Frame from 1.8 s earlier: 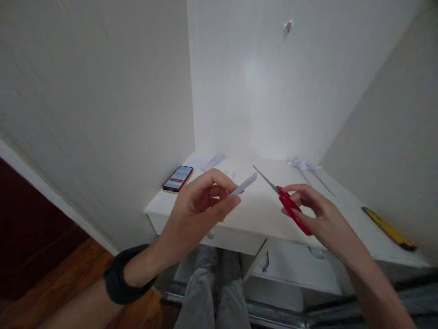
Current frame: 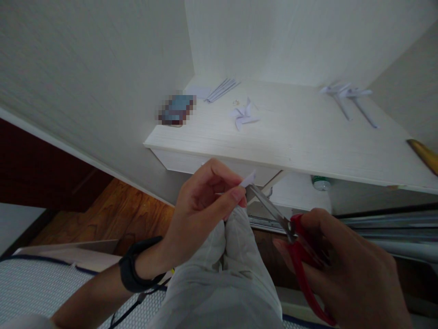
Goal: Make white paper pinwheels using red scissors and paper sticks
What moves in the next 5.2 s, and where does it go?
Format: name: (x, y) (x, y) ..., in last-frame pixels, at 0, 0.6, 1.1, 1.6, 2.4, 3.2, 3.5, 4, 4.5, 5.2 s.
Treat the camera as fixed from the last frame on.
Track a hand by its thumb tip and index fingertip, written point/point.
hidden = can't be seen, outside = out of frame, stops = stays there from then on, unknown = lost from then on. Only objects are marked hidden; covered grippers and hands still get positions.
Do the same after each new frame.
red-handled scissors: (293, 236) (298, 213) (294, 128) (278, 103) (266, 119) stops
rolled white paper stick: (241, 186) (248, 163) (254, 84) (251, 61) (230, 89) (228, 87) (248, 78) (244, 71) (248, 76) (248, 76)
left hand: (245, 187)/(240, 189) (253, 165)/(246, 167) (258, 86)/(251, 90) (254, 62)/(246, 68) (242, 89)/(242, 89) (245, 81)/(242, 83) (247, 75)/(245, 83) (246, 69)/(239, 79) (249, 74)/(243, 80) (249, 74)/(243, 81)
right hand: (277, 236)/(301, 247) (288, 215)/(307, 229) (282, 132)/(302, 138) (272, 107)/(284, 108) (268, 121)/(272, 121) (266, 120)/(274, 121) (266, 120)/(274, 121) (268, 118)/(275, 119) (266, 119)/(273, 121) (265, 120)/(273, 122)

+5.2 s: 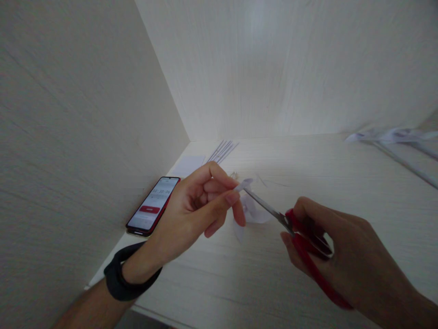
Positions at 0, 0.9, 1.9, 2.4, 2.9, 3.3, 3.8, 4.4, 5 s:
red-handled scissors: (291, 228) (293, 228) (293, 228) (293, 222) (298, 190) (300, 192) (304, 194) (316, 204) (316, 204)
rolled white paper stick: (237, 188) (242, 188) (241, 187) (241, 184) (201, 195) (202, 214) (229, 183) (205, 177) (194, 196)
left hand: (239, 188)/(230, 194) (249, 188)/(235, 196) (245, 188)/(235, 196) (245, 186)/(238, 190) (224, 163)/(223, 180) (237, 177)/(225, 194) (235, 186)/(228, 186) (215, 180)/(207, 175) (223, 180)/(218, 169)
right hand: (287, 230)/(305, 242) (295, 233)/(305, 243) (292, 233)/(308, 245) (289, 222)/(307, 231) (302, 202)/(305, 198) (310, 200)/(306, 199) (304, 192)/(299, 186) (243, 208)/(251, 204) (265, 204)/(266, 201)

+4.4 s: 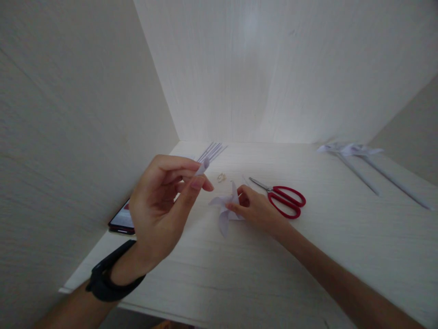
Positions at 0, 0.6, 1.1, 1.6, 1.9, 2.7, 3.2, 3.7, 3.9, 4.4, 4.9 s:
rolled white paper stick: (197, 173) (187, 188) (195, 191) (197, 201) (196, 202) (196, 202) (196, 201) (198, 204) (198, 204) (197, 203) (227, 205)
white paper pinwheel head: (229, 206) hidden hidden hidden hidden hidden hidden hidden hidden hidden (203, 221)
left hand: (205, 175)/(199, 171) (211, 176)/(208, 167) (225, 190)/(230, 187) (227, 203)/(235, 198) (227, 203)/(235, 199) (229, 204)/(234, 199) (225, 204)/(230, 194) (230, 204)/(231, 197) (231, 205)/(230, 198) (230, 205)/(233, 202) (224, 204)/(229, 202)
right hand: (227, 204)/(235, 202) (245, 199)/(246, 196) (244, 226)/(244, 229) (244, 225)/(243, 224) (244, 225)/(245, 224) (244, 224)/(245, 226) (242, 224)/(244, 225) (246, 223)/(247, 225) (244, 223)/(247, 223) (242, 222)/(246, 223) (249, 227)/(244, 234)

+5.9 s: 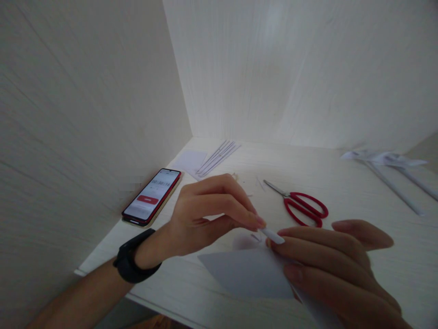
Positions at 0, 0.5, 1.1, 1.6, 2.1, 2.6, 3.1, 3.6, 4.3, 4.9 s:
rolled white paper stick: (266, 232) (268, 233) (224, 220) (223, 222) (224, 223) (226, 226) (228, 214) (224, 218) (226, 216) (235, 205)
white paper pinwheel head: (268, 271) (271, 275) (283, 264) (282, 258) (280, 255) (284, 248) (277, 252) (281, 236) (272, 209) (283, 193)
left hand: (257, 225)/(265, 234) (262, 230)/(273, 233) (261, 236)/(269, 224) (262, 235)/(277, 224) (262, 240)/(276, 223) (262, 252)/(274, 226) (256, 233)/(266, 202) (256, 234)/(262, 192) (259, 218)/(258, 185) (252, 214)/(252, 205)
right hand: (306, 282)/(268, 266) (286, 282)/(281, 281) (286, 252)/(293, 258) (284, 248)/(288, 252) (282, 248)/(286, 250) (279, 241)/(291, 238) (282, 247)/(280, 233) (270, 235)/(270, 224) (270, 214)/(269, 202) (281, 195)/(278, 186)

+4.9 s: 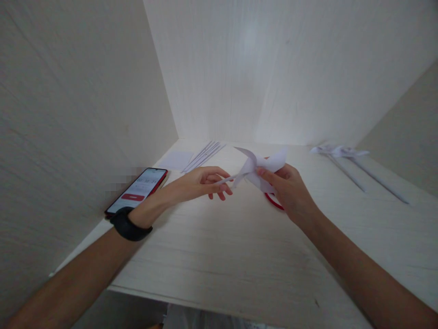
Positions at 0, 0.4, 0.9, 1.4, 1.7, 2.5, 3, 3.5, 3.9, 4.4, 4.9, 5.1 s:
rolled white paper stick: (218, 184) (213, 191) (215, 249) hidden hidden (275, 282) (258, 202) (239, 172) (240, 183) (242, 189) stops
white paper pinwheel head: (256, 168) (263, 164) (297, 183) hidden hidden (291, 152) (264, 114) (242, 101) (245, 113) (254, 117) (263, 121) (264, 122)
left hand: (232, 187)/(233, 184) (220, 189)/(223, 195) (226, 259)/(230, 253) unknown
right hand: (253, 168)/(252, 165) (262, 165)/(258, 163) (300, 184)/(288, 180) unknown

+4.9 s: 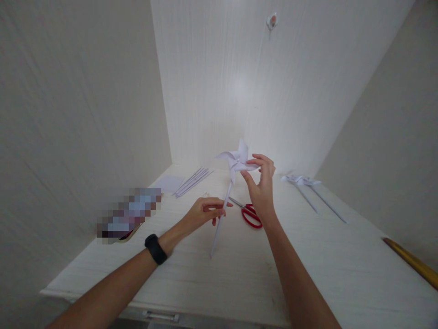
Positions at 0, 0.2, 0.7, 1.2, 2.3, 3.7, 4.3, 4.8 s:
rolled white paper stick: (224, 209) (224, 209) (224, 210) (224, 212) (214, 192) hidden hidden (207, 192)
white paper pinwheel head: (237, 160) (238, 161) (238, 161) (239, 161) (199, 168) (189, 186) (189, 186) (177, 175)
left hand: (227, 212)/(231, 209) (228, 212)/(233, 209) (227, 213)/(232, 210) (228, 214)/(233, 212) (220, 198)/(220, 197) unknown
right hand: (243, 170)/(246, 164) (243, 170)/(245, 167) (243, 170)/(241, 170) (245, 169)/(245, 172) (236, 174)/(239, 164) (201, 197)/(196, 198) (200, 196)/(196, 197) (210, 191)/(211, 180)

